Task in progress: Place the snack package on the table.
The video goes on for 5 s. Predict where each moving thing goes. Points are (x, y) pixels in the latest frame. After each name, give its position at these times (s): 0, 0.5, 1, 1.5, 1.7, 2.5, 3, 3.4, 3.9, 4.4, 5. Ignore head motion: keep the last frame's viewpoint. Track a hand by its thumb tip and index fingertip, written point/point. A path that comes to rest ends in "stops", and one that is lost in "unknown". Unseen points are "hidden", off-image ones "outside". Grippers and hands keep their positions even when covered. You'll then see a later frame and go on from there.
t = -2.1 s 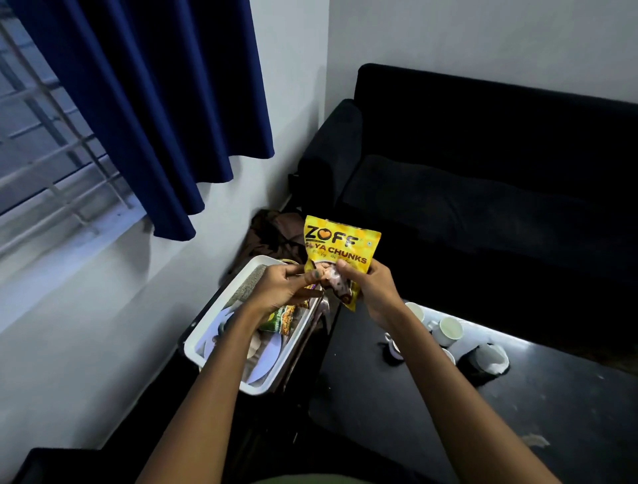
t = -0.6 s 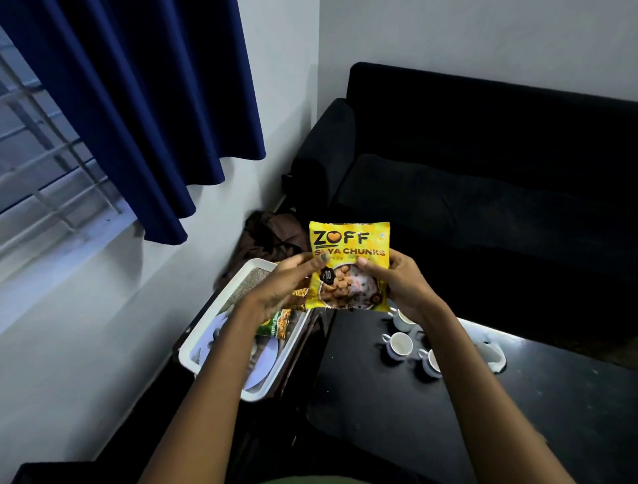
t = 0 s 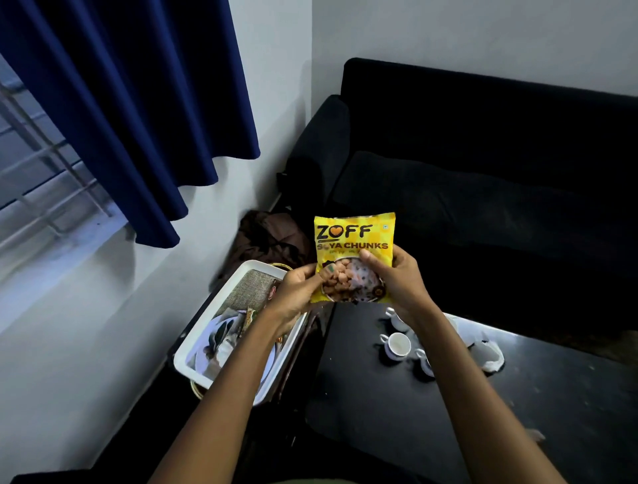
yellow Zoff soya chunks packet: (353, 258) (350, 265) (377, 308) (380, 386) (380, 389) (381, 388) (374, 392) stops
green snack packet: (266, 321) (266, 321) (266, 321) (266, 321) (266, 321) (266, 321) (266, 321) (261, 318) (258, 323) (315, 325) (411, 384)
left hand: (333, 267)/(338, 268) (316, 264)/(322, 266) (353, 290)/(348, 294) (365, 373)/(362, 368) (363, 387)/(359, 361) (376, 400)/(379, 377) (303, 342)/(298, 327) (258, 332)/(263, 332) (262, 329)/(258, 334) (317, 335)/(312, 329) (379, 388)/(377, 377)
right hand: (361, 253)/(360, 250) (363, 259)/(354, 262) (390, 309)/(385, 310) (395, 392)/(397, 390) (394, 397)/(401, 385) (379, 401)/(385, 386) (310, 338)/(308, 330) (275, 332)/(274, 311) (268, 342)/(274, 324) (322, 325)/(321, 322) (417, 387)/(417, 393)

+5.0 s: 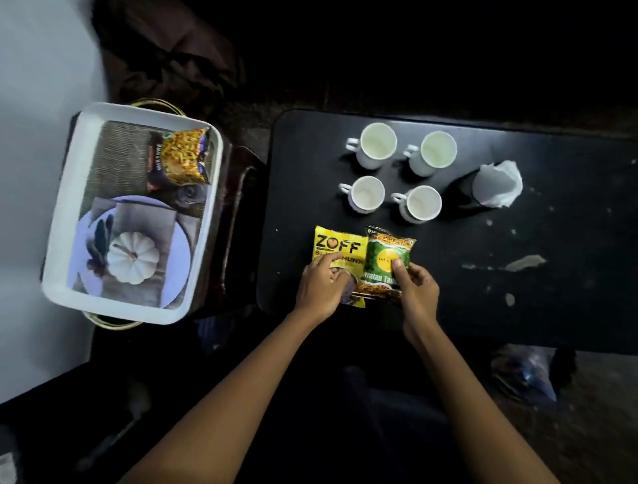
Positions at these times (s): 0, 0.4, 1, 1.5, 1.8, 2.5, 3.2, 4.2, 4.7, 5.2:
green snack packet: (386, 263) (399, 278) (398, 278) (399, 272) stops
brown Haldiram's mixture packet: (178, 158) (178, 158) (178, 158) (178, 158) (178, 158) (173, 165) (167, 198) (273, 213) (460, 251) (455, 278)
left hand: (344, 269)/(342, 253) (357, 287)/(358, 246) (358, 283)/(349, 247) (271, 252)/(270, 235) (211, 236)/(204, 221) (164, 183)/(181, 180) (153, 187)/(160, 183) (220, 144)/(242, 152) (381, 262)/(387, 263) (418, 286)/(411, 271)
right hand: (395, 260)/(396, 262) (411, 275)/(410, 274) (408, 274)/(415, 274) (347, 258)/(337, 248) (244, 205)/(236, 199) (187, 179)/(175, 139) (154, 165)/(168, 152) (270, 234)/(281, 210) (460, 265)/(462, 253) (458, 289)/(459, 281)

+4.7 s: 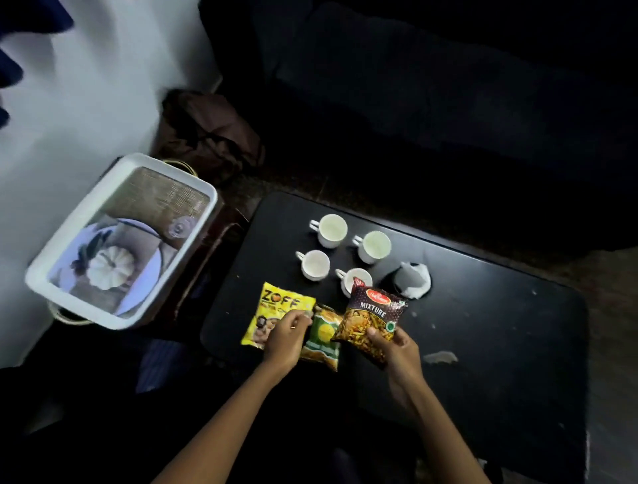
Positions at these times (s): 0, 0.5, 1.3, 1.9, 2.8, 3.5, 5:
brown Haldiram's mixture packet: (369, 320) (378, 354) stops
left hand: (307, 315)/(314, 319) (341, 349)/(339, 336) (353, 360)/(347, 327) (353, 358)/(352, 320) (307, 329)/(296, 297) (330, 279)/(324, 247) (343, 255)/(336, 222)
right hand: (365, 331)/(369, 322) (377, 363)/(382, 358) (365, 355)/(382, 333) (364, 349)/(383, 327) (327, 330)/(354, 314) (348, 290)/(368, 267) (360, 248)/(383, 228)

